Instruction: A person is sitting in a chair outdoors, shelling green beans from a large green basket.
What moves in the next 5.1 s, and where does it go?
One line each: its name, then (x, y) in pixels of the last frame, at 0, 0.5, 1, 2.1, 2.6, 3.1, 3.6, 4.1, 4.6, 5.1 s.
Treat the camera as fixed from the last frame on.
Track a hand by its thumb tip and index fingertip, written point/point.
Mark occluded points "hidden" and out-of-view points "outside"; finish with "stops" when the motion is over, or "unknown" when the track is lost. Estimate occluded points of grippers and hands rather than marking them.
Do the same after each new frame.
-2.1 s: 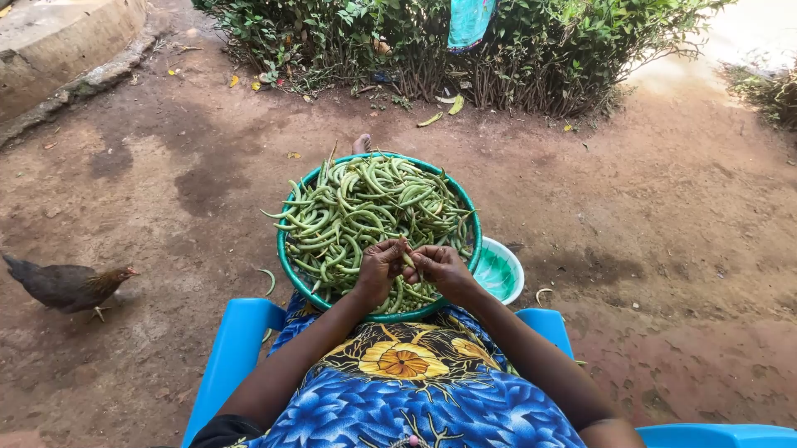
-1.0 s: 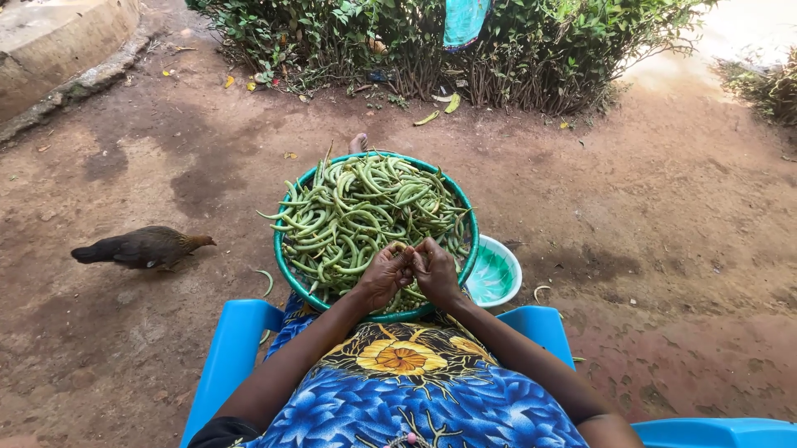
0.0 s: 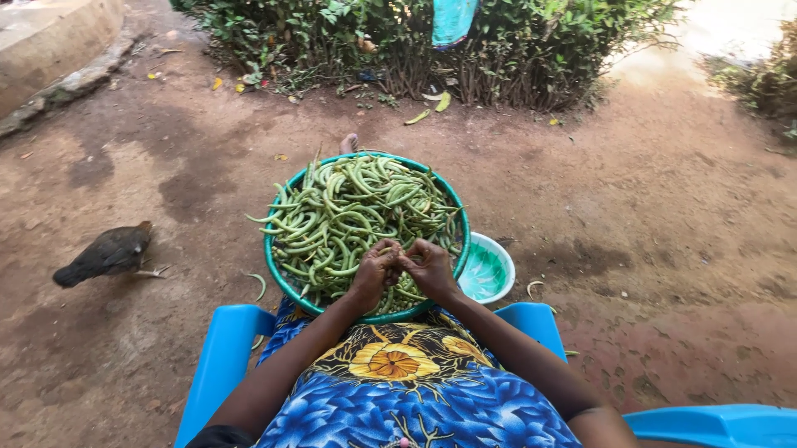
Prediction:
green bean pod: (398, 254) (397, 244) (409, 249) (407, 244) (577, 240) hidden hidden hidden hidden hidden
green bean pod: hidden hidden hidden hidden hidden hidden (418, 218) (386, 240) (383, 248) (387, 237)
left hand: (399, 245)/(399, 250) (401, 240)/(402, 251) (413, 246)/(414, 254) (407, 243)/(408, 247) (342, 233)/(356, 242) (365, 230)/(377, 241) (396, 246)/(401, 250) (382, 232)/(378, 236) (378, 232)/(382, 239) (385, 234)/(386, 239)
right hand: (397, 252)/(403, 257) (400, 251)/(399, 253) (415, 247)/(415, 257) (415, 239)/(418, 245) (578, 220)/(570, 215) (411, 234)/(410, 234) (419, 222)/(422, 222) (391, 242)/(391, 241) (393, 243)/(388, 261) (389, 246)/(390, 258)

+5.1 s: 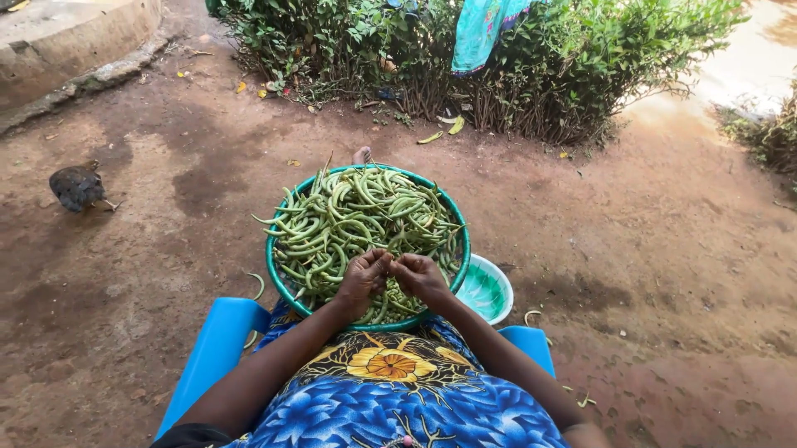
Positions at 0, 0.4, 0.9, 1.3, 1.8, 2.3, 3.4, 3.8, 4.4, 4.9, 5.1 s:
left hand: (389, 252)/(390, 257) (392, 256)/(392, 257) (399, 268)/(395, 263) (395, 265)/(394, 265) (393, 258)/(392, 259) (394, 253)/(391, 260) (391, 252)/(396, 250) (388, 252)/(388, 259) (387, 248)/(388, 261) (393, 253)/(386, 264) (399, 255)/(392, 263)
right hand: (392, 264)/(392, 276) (404, 253)/(395, 278) (393, 269)/(398, 274) (397, 266)/(393, 279) (399, 258)/(395, 269) (400, 261)/(391, 262) (391, 263)/(391, 250) (389, 268)/(387, 270) (393, 265)/(389, 271) (397, 263)/(395, 269) (402, 261)/(407, 267)

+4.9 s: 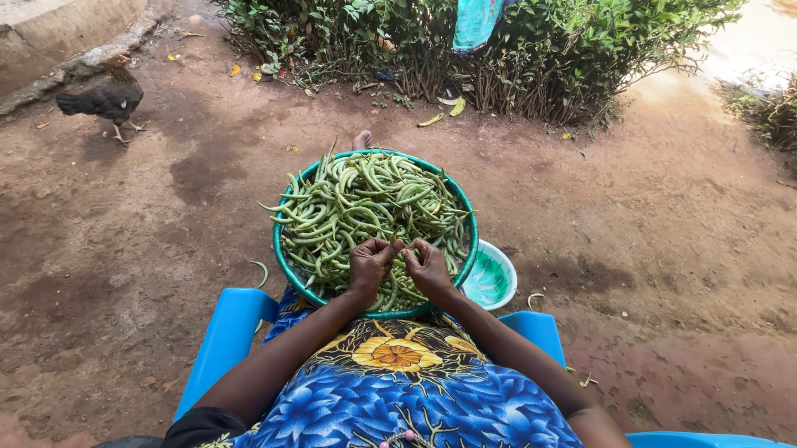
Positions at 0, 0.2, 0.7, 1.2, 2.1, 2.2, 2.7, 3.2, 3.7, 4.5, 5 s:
left hand: (401, 239)/(394, 251) (408, 242)/(399, 250) (404, 244)/(404, 255) (399, 245)/(401, 253) (416, 269)/(415, 269) (413, 263)/(412, 265) (407, 259)/(413, 259) (401, 261)/(407, 254) (406, 260)/(408, 255) (412, 247)/(397, 242) (390, 235)/(394, 247)
right hand: (405, 249)/(402, 255) (410, 247)/(415, 254) (410, 246)/(408, 252) (409, 248)/(405, 255) (405, 245)/(407, 243) (410, 241)/(410, 242) (417, 238)/(408, 240) (414, 237)/(405, 239) (421, 233)/(411, 235) (416, 237)/(410, 236) (403, 252)/(399, 257)

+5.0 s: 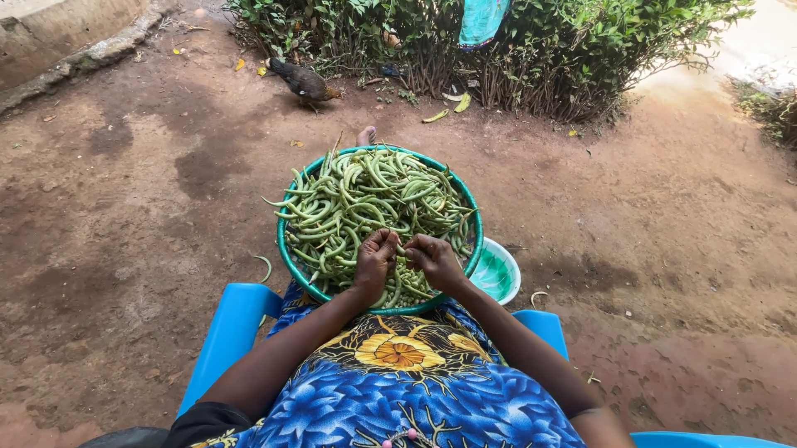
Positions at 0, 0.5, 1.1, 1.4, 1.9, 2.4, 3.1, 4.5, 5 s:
green bean pod: (400, 246) (398, 249) (407, 244) (405, 242) (393, 243) (404, 243) (430, 237) hidden hidden
green bean pod: hidden hidden hidden hidden hidden hidden hidden (448, 230) (402, 235)
left hand: (394, 231)/(398, 244) (393, 229)/(398, 241) (409, 240)/(404, 246) (404, 240)/(404, 242) (393, 249)/(400, 247) (403, 244)/(405, 245) (402, 239)/(408, 245) (418, 246)/(422, 247) (399, 231)/(405, 239)
right hand: (407, 249)/(403, 254) (405, 248)/(398, 252) (411, 244)/(408, 248) (413, 241)/(410, 248) (400, 250)/(402, 256) (404, 239)/(412, 241) (438, 221)/(433, 223) (436, 224)/(443, 225) (416, 236)/(414, 232)

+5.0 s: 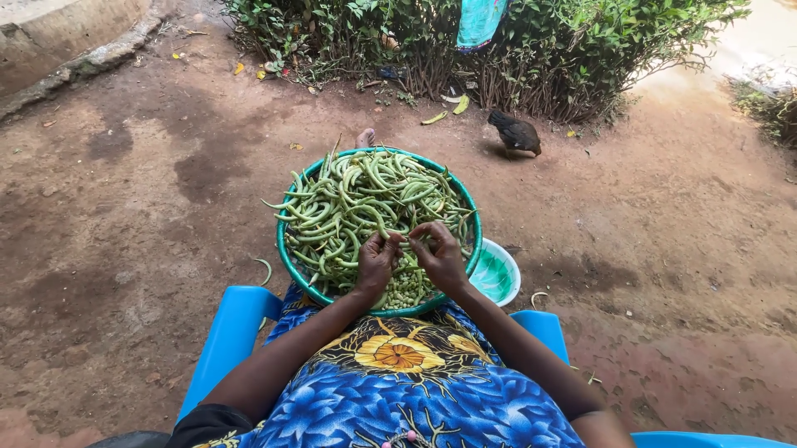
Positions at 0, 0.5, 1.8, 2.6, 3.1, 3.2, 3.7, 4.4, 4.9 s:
left hand: (397, 233)/(404, 241) (390, 230)/(397, 245) (387, 227)/(401, 232) (395, 232)/(399, 248) (392, 229)/(401, 240) (394, 230)/(404, 237) (396, 233)/(401, 241) (408, 238)/(408, 247) (409, 244)/(412, 252)
right hand: (414, 238)/(412, 233) (405, 248)/(407, 256) (413, 242)/(402, 251) (408, 252)/(403, 256) (406, 245)/(398, 249) (404, 246)/(399, 247) (407, 249)/(401, 251) (413, 248)/(415, 251) (415, 244)/(410, 248)

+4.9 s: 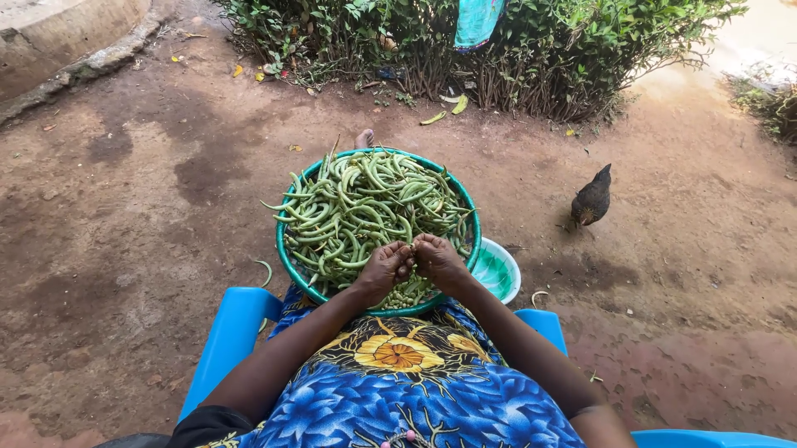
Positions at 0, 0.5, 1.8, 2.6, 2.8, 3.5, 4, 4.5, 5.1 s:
green bean pod: (412, 248) (478, 236) hidden hidden hidden hidden hidden hidden hidden
green bean pod: hidden hidden (417, 248) (399, 252) (411, 247) stops
left hand: (409, 244)/(412, 252) (405, 247)/(406, 254) (415, 252)/(415, 245) (398, 230)/(405, 241) (418, 246)/(414, 248) (408, 243)/(406, 254) (406, 247)/(410, 248) (404, 254)/(414, 248) (403, 237)/(410, 242)
right hand: (414, 244)/(410, 248) (502, 196)/(508, 213) (409, 255)/(414, 239) (408, 250)/(399, 267) (413, 244)/(409, 261) (411, 247)/(408, 260) (412, 249)/(406, 265) (412, 251)/(415, 270) (414, 248)/(411, 247)

